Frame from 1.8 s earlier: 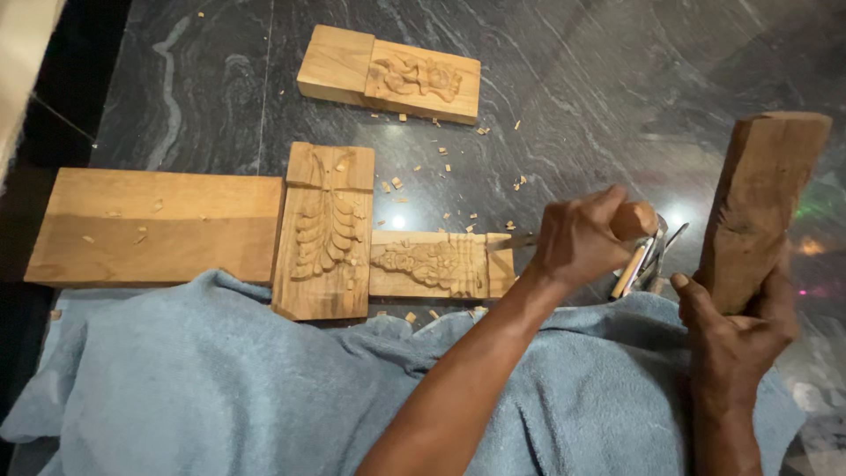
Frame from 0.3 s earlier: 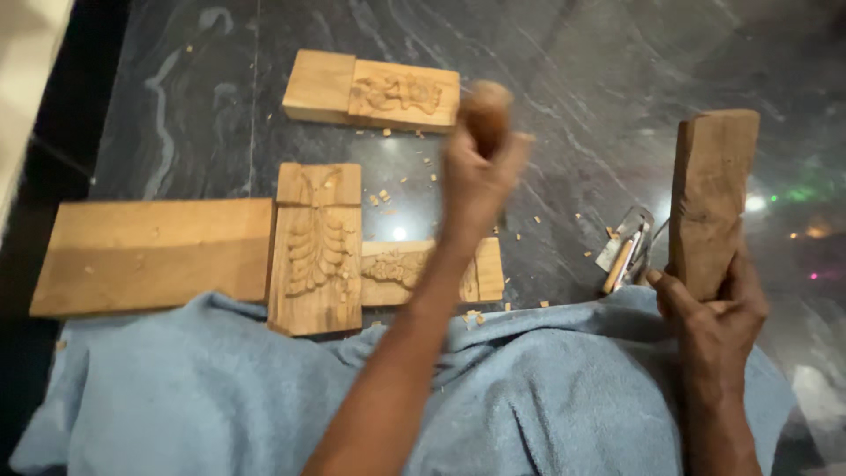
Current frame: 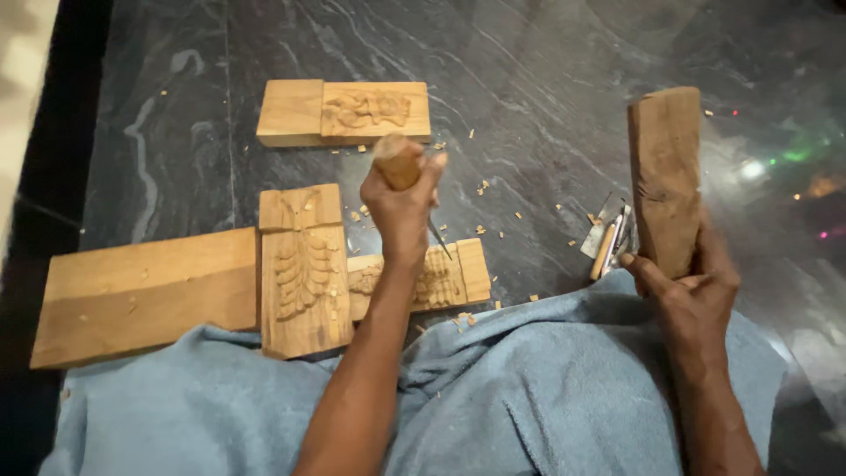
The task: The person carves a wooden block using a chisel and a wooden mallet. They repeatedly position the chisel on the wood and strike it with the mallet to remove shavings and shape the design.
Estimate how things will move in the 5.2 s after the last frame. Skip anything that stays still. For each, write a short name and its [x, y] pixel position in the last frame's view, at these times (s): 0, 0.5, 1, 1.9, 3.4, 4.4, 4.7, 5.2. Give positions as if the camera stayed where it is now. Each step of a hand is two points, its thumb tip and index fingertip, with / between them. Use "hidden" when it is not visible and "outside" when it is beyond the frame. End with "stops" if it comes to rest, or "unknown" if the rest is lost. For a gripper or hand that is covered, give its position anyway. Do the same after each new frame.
wooden-handled chisel: [412, 192] [426, 189] [438, 185] [451, 208] [462, 226] [462, 224] [445, 221] [474, 239]
dark wooden mallet: [666, 188] [723, 149] [661, 106] [504, 173] [811, 187] [591, 189] outside [615, 192]
left hand: [439, 157]/[421, 147] [453, 165]/[448, 171] [465, 165]/[460, 171] [478, 190]/[468, 193] [492, 214]/[485, 215] [488, 218]/[482, 218] [474, 208]/[470, 206] [503, 229]/[493, 232]
right hand: [625, 256]/[667, 213] [638, 240]/[690, 206] [592, 195]/[707, 109] [536, 226]/[535, 151] [644, 208]/[763, 139] [565, 259]/[648, 176] [686, 248]/[814, 191] [578, 263]/[632, 222]

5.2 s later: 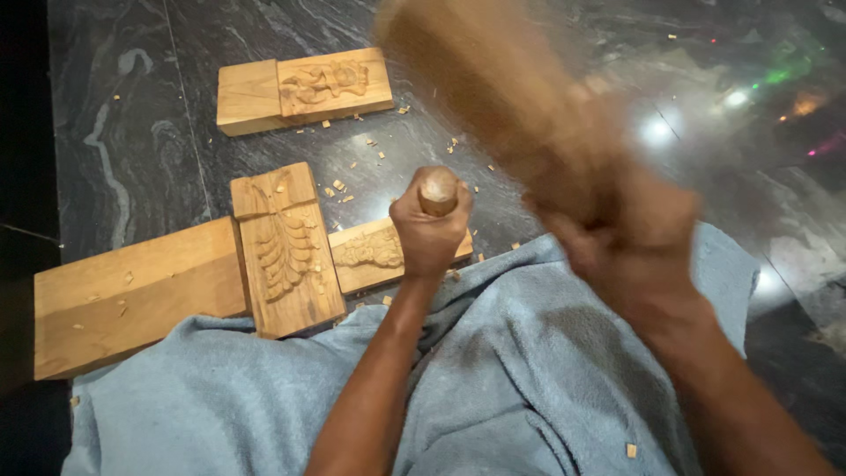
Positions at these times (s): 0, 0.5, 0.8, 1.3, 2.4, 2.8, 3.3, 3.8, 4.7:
wooden-handled chisel: [438, 201] [416, 196] [435, 208] [285, 185] [368, 251] [388, 234] [385, 230] [425, 218] [158, 203]
dark wooden mallet: [502, 106] [680, 96] [462, 168] [475, 146] [484, 181] stops
narrow wooden block with tiered carving: [397, 253] [397, 253] [397, 253] [397, 253] [421, 252] [437, 215] [436, 212] [450, 176] [382, 249]
left hand: [465, 186]/[455, 190] [443, 177]/[438, 179] [463, 194]/[452, 188] [317, 147]/[307, 143] [419, 241]/[403, 260] [419, 272]/[409, 207] [423, 273]/[419, 228] [472, 263]/[405, 174] [180, 151]/[148, 135]
right hand: [533, 204]/[575, 152] [594, 181]/[700, 97] [525, 219]/[542, 151] [468, 193]/[482, 178] [492, 195]/[498, 205] [458, 208]/[452, 175] [458, 214]/[454, 179] [461, 196]/[455, 183] [402, 276]/[378, 214]

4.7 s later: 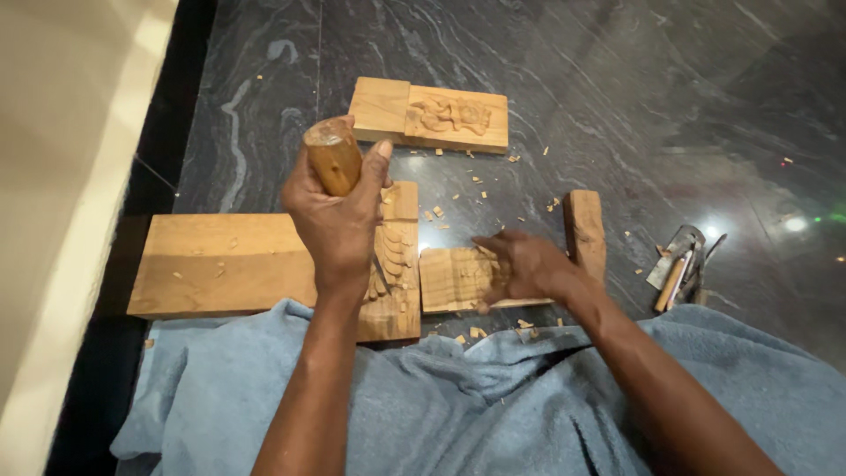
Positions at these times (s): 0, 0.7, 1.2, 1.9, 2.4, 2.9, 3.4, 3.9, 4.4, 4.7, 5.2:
wooden-handled chisel: [346, 188] [357, 190] [374, 196] [374, 201] [366, 205] [402, 216] [480, 173] [497, 167] [454, 164] [490, 195] [483, 215]
narrow wooden block with tiered carving: [486, 278] [491, 253] [490, 225] [490, 316] [478, 283] [485, 276] stops
left hand: [384, 148]/[359, 125] [396, 154]/[374, 145] [414, 160]/[394, 154] [411, 166]/[393, 162] [406, 165]/[384, 156] [444, 183]/[426, 153] [510, 158]/[508, 157] [529, 169]/[501, 115] [500, 154]/[487, 131] [526, 209]/[536, 172] [501, 219]/[518, 193]
right hand: [488, 307]/[477, 240] [489, 294]/[477, 237] [491, 228]/[479, 199] [505, 341]/[482, 293] [497, 313]/[469, 268] [596, 288]/[614, 244] [583, 293]/[598, 275] [585, 280]/[588, 275] [559, 277]/[581, 281] [648, 235]/[666, 235] [658, 223]/[693, 226]

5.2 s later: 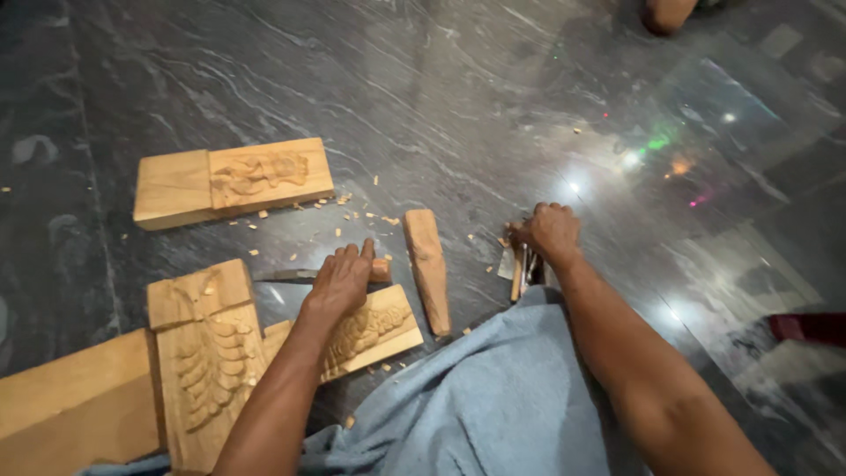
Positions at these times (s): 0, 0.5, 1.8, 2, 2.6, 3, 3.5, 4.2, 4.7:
wooden-handled chisel: [337, 272] [312, 289] stops
dark wooden mallet: [427, 270] [427, 270] [427, 270] [427, 270] [427, 270] [442, 280] [440, 281] stops
narrow wooden block with tiered carving: [350, 333] [350, 333] [350, 333] [354, 349] [346, 358] [342, 365] stops
wide flat metal blade: [509, 259] [525, 234] [128, 435] [187, 419] [254, 373] [233, 350] [242, 351] [251, 359] [242, 347]
left hand: [358, 270]/[368, 237] [366, 325]/[383, 282] [243, 316]/[258, 293] [318, 339]/[315, 310] [332, 361]/[329, 315] [314, 339]/[303, 293] [310, 344]/[302, 287] [312, 348]/[304, 291] [306, 341]/[294, 288]
right hand: [510, 226]/[541, 220] [506, 221]/[525, 220] [389, 330]/[404, 299] [326, 406]/[325, 347] [347, 375]/[345, 318] [434, 331]/[464, 284] [424, 331]/[451, 295] [428, 329]/[458, 290] [435, 319]/[454, 293]

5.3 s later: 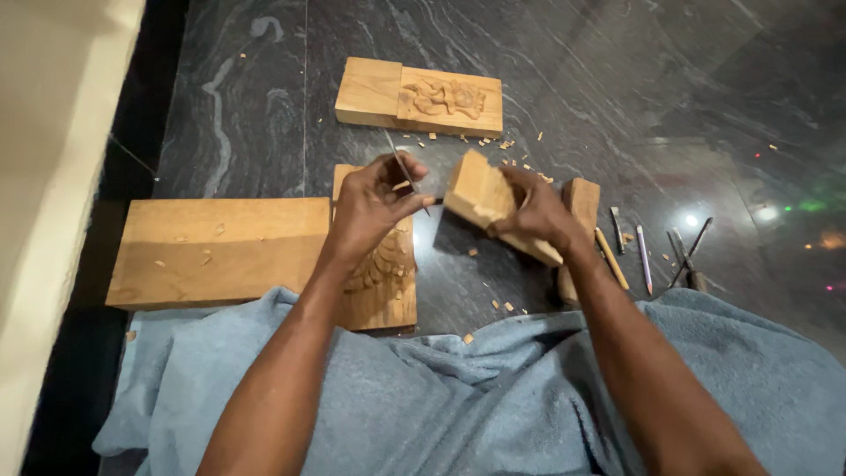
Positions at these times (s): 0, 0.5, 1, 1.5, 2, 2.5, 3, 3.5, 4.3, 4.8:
narrow wooden block with tiered carving: [502, 212] [490, 218] [493, 306] [490, 244] [482, 269] stops
wide flat metal blade: [406, 172] [403, 170] [396, 169] [403, 172] [446, 196] [457, 210] [458, 212] [453, 206] [455, 203] [458, 212]
left hand: [427, 202]/[417, 168] [425, 197]/[414, 165] [422, 195]/[410, 164] [424, 199]/[412, 165] [458, 231]/[452, 193] [463, 244]/[456, 199] [464, 247]/[461, 202] [462, 242]/[454, 194] [458, 243]/[454, 196] [459, 249]/[460, 201]
right hand: [490, 231]/[495, 171] [483, 242]/[467, 199] [496, 332]/[467, 285] [476, 244]/[462, 209] [532, 267]/[549, 208] [589, 243]/[598, 246] [560, 273]/[596, 248] [564, 271]/[591, 248] [564, 272]/[591, 250] [567, 269]/[587, 254]

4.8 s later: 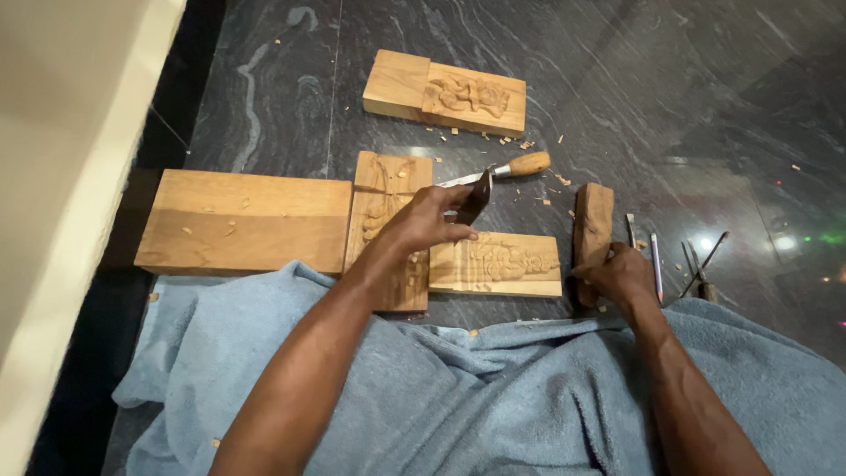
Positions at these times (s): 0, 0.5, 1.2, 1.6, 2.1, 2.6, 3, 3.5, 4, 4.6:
dark wooden mallet: [591, 243] [641, 201] [627, 81] [500, 178] [519, 154] [526, 116] [779, 31] [506, 175] [560, 186] [543, 211]
wide flat metal blade: [475, 204] [473, 201] [466, 205] [461, 210] [468, 203] [462, 203] [461, 196] [454, 211] [469, 199] [448, 170]
left hand: [472, 239]/[477, 193] [472, 238]/[476, 190] [466, 238]/[470, 193] [466, 236]/[471, 193] [464, 236]/[468, 193] [462, 233]/[465, 193] [464, 228]/[467, 195] [461, 230]/[464, 198] [466, 229]/[474, 191] [463, 195]/[458, 163]
right hand: [577, 270]/[598, 257] [614, 249]/[628, 227] [610, 175]/[656, 138] [548, 228]/[562, 189] [586, 155]/[596, 141] [573, 161]/[591, 132] [640, 80]/[683, 57] [562, 185]/[565, 158] [536, 246]/[562, 212] [525, 259]/[560, 241]

